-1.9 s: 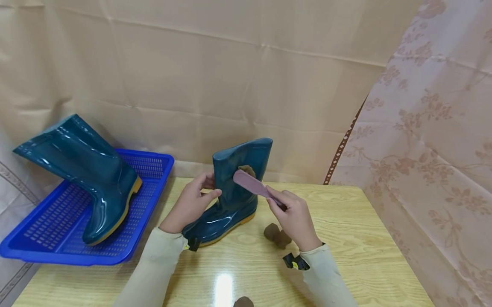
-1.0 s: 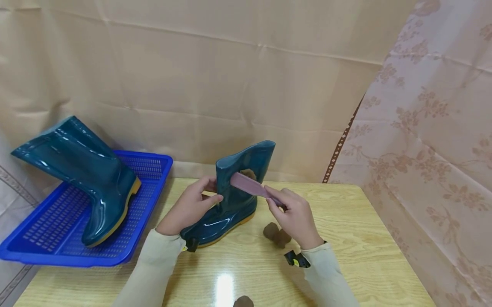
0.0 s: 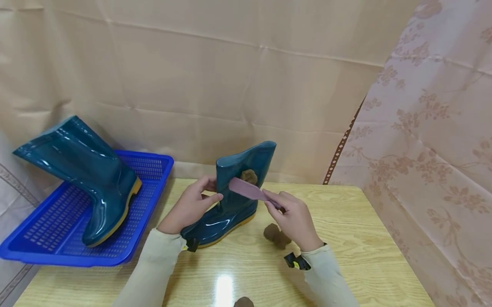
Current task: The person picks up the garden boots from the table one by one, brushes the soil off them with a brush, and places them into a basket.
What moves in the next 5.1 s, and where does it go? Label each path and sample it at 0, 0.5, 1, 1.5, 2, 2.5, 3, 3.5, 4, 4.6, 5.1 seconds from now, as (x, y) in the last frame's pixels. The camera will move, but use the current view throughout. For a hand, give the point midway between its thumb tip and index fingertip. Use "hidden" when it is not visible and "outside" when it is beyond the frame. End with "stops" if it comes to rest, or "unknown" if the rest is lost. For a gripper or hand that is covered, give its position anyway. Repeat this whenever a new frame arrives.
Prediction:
mauve plastic brush: (254, 193) (258, 190) (253, 194) (260, 189) (260, 187) (262, 187) (259, 187) (263, 187) (260, 188) (264, 188) (268, 189)
right hand: (265, 198) (269, 196) (264, 198) (270, 196) (269, 194) (272, 193) (269, 195) (272, 194) (271, 195) (273, 194) (277, 195)

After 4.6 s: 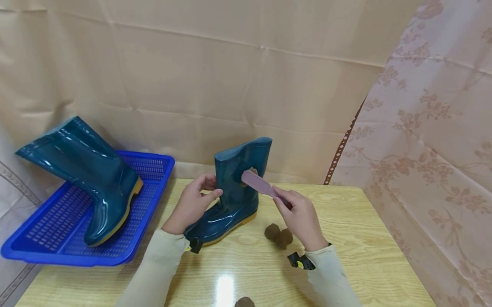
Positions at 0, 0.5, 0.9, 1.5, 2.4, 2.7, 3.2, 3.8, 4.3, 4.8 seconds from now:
mauve plastic brush: (264, 188) (269, 189) (273, 190) (260, 190) (281, 194) (282, 198) (285, 186) (279, 184) (279, 191) (291, 193)
brown lump of soil: (251, 174) (250, 176) (251, 178) (255, 178) (260, 181) (261, 188) (264, 204) stops
right hand: (274, 194) (278, 195) (282, 196) (271, 196) (289, 199) (290, 202) (294, 195) (287, 198) (287, 202) (300, 203)

